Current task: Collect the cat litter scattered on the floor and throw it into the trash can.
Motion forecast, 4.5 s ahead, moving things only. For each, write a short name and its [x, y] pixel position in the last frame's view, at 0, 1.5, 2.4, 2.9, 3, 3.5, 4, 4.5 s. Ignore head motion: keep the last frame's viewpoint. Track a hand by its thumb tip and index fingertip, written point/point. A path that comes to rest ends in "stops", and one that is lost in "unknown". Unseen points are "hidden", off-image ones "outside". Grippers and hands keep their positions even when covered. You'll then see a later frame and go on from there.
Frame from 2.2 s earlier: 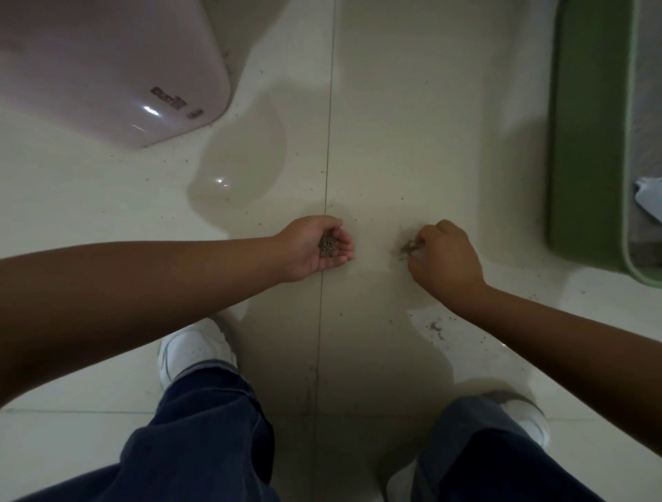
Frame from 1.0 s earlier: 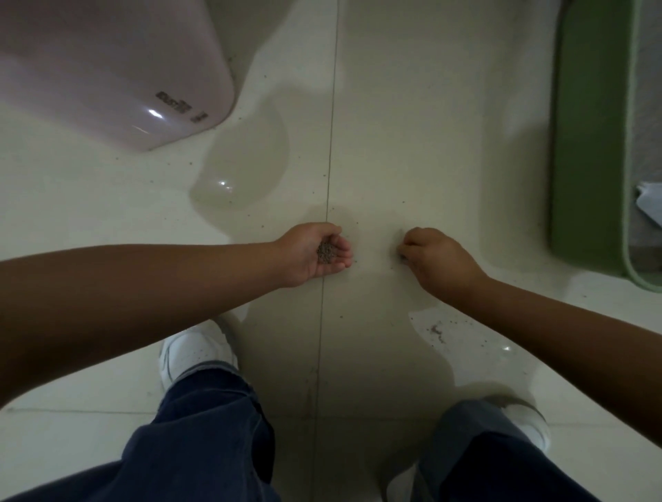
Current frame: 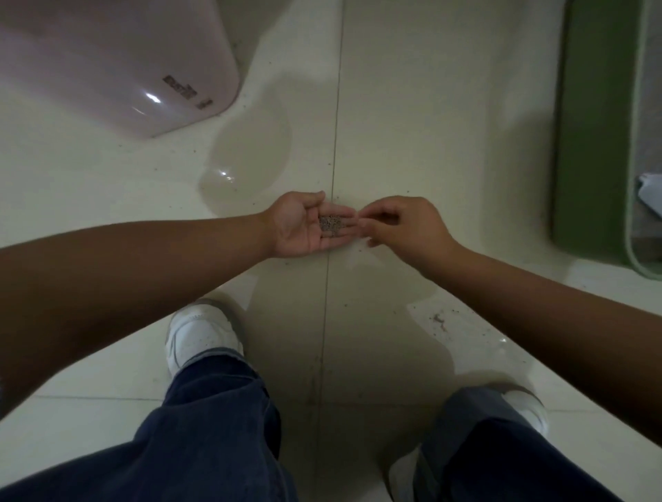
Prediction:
handful of gray cat litter granules: [330, 224] [331, 224] [329, 223] [330, 224] [330, 223] [333, 223] [301, 218] [338, 231]
left hand: [327, 199]/[361, 221] [328, 203]/[359, 221] [332, 203]/[359, 220] [333, 205]/[360, 220] [333, 205]/[360, 220] [333, 205]/[363, 222] [305, 195]/[330, 213] [342, 212]/[367, 231]
right hand: [357, 222]/[354, 215] [432, 262]/[432, 262] [428, 266]/[421, 249] [432, 243]/[431, 258] [432, 239]/[430, 253] [418, 213]/[410, 210] [349, 204]/[342, 197] [420, 252]/[429, 224]

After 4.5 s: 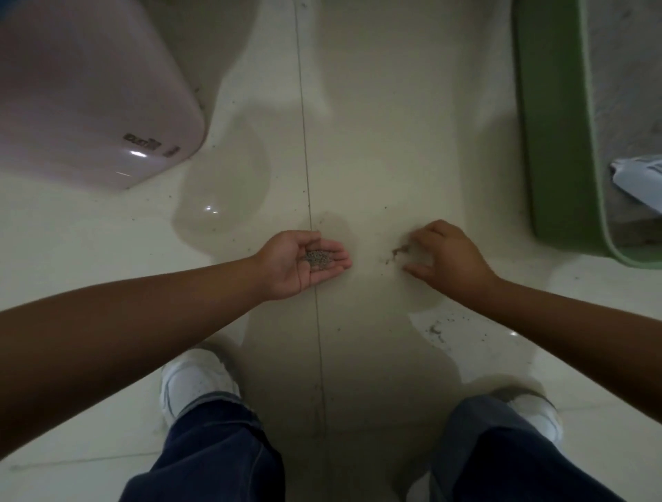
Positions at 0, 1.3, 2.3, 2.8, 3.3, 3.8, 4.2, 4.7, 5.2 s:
handful of gray cat litter granules: [319, 258] [334, 264] [319, 261] [331, 260] [323, 265] [319, 260] [319, 261] [318, 260] [323, 247]
left hand: [322, 237]/[346, 255] [333, 245]/[356, 261] [322, 242]/[344, 257] [333, 242]/[354, 259] [327, 246]/[346, 264] [316, 239]/[342, 254] [319, 242]/[346, 259] [317, 241]/[343, 256] [320, 225]/[348, 240]
right hand: [406, 265]/[411, 236] [409, 240]/[408, 242] [432, 283]/[416, 267] [413, 235]/[406, 227] [433, 287]/[424, 276] [384, 244]/[383, 250] [410, 264]/[414, 260] [412, 248]/[408, 259] [407, 211]/[407, 216]

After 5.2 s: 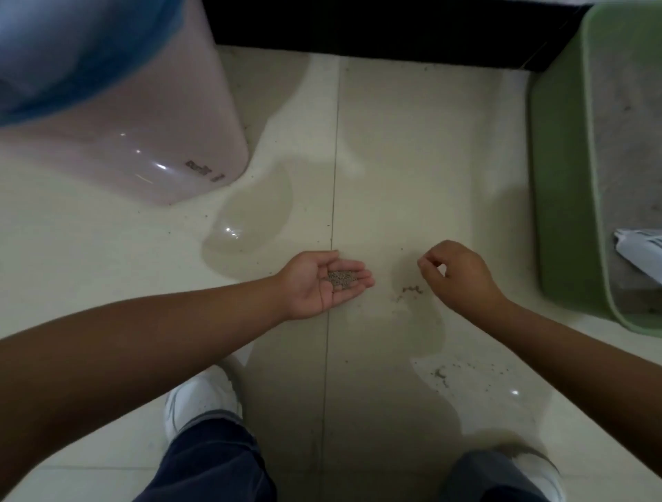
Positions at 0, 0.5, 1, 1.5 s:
handful of gray cat litter granules: [341, 278] [275, 12] outside hidden
left hand: [340, 258]/[366, 275] outside unknown
right hand: [422, 254]/[422, 259] [370, 58]/[364, 45] outside outside

